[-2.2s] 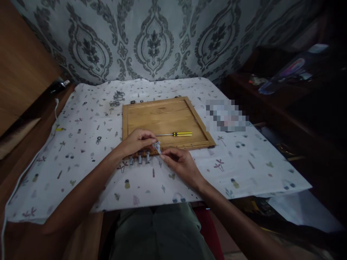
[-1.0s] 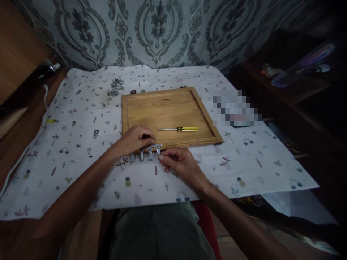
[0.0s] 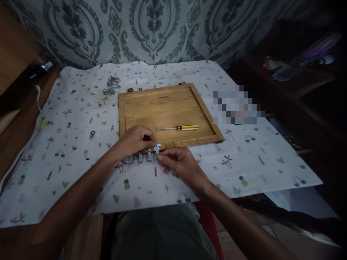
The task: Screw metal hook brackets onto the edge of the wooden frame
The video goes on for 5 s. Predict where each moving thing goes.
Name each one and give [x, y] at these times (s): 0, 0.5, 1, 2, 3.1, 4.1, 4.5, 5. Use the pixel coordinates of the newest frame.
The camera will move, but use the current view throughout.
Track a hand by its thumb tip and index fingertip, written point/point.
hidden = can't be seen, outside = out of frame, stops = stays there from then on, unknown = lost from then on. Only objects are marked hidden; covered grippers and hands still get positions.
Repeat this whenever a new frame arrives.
right hand: [152, 156]/[159, 164] [153, 158]/[157, 162] [158, 159]/[157, 163] [160, 158]/[158, 164] [161, 157]/[159, 165] [168, 151]/[162, 155] [172, 152]/[159, 147] [171, 153]/[157, 151]

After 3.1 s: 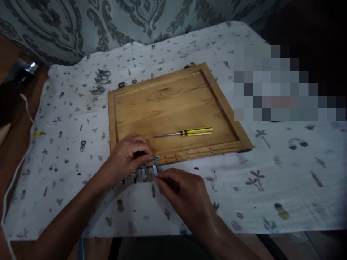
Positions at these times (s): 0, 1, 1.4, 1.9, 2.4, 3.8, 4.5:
right hand: [158, 175]/[155, 186] [165, 172]/[158, 174] [171, 170]/[156, 161] [170, 170]/[153, 166] [166, 170]/[153, 165] [172, 170]/[155, 165] [169, 171]/[156, 164]

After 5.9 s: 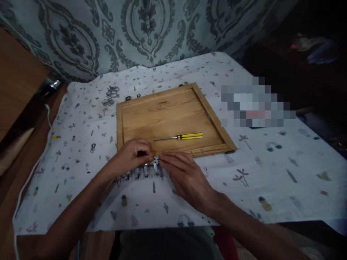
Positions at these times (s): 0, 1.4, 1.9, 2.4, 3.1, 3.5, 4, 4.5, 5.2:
small screw: hidden hidden hidden hidden [101, 108] [136, 137] [155, 156] [156, 156] hidden
right hand: [169, 167]/[156, 163] [102, 121]/[102, 115] unknown

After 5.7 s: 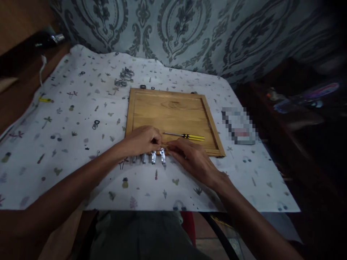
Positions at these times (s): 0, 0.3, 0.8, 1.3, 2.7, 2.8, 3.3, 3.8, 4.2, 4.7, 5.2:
left hand: [157, 148]/[156, 150] [155, 147]/[157, 150] [156, 147]/[157, 151] [158, 148]/[157, 151] [156, 143]/[157, 147] [156, 145]/[157, 148] [161, 146]/[157, 146] [157, 168]/[151, 150] [157, 165]/[150, 151] [160, 163]/[150, 151] [165, 169]/[156, 151]
right hand: [169, 150]/[166, 149] [166, 149]/[160, 149] [163, 148]/[160, 151] [166, 149]/[162, 149] [167, 157]/[160, 158] stops

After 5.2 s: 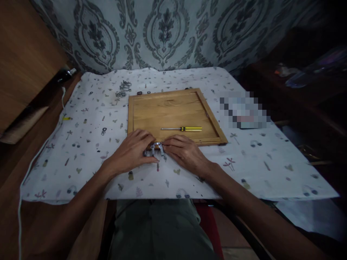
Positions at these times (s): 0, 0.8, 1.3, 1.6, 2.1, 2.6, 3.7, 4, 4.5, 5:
left hand: [162, 159]/[155, 146] [163, 158]/[157, 145] [147, 151]/[154, 148] [148, 137]/[159, 131] [154, 138]/[160, 137] [154, 140]/[154, 144] [155, 142]/[156, 144] stops
right hand: [164, 151]/[160, 152] [164, 150]/[160, 152] [164, 150]/[161, 152] [164, 150]/[161, 151] [163, 150]/[161, 151] [163, 150]/[160, 152] [164, 150]/[159, 150] [171, 142]/[166, 143] [164, 144]/[158, 143] [162, 143]/[157, 144]

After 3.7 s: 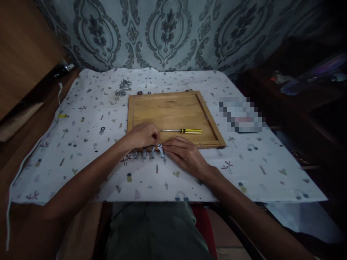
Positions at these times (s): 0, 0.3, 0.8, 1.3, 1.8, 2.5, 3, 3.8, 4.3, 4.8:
small screw: hidden hidden hidden hidden hidden hidden hidden [163, 118] [164, 145] [162, 147]
right hand: [164, 152]/[159, 152] [171, 144]/[166, 145] [164, 145]/[158, 144] [161, 144]/[157, 145] [163, 145]/[160, 143] [116, 110]/[116, 105] unknown

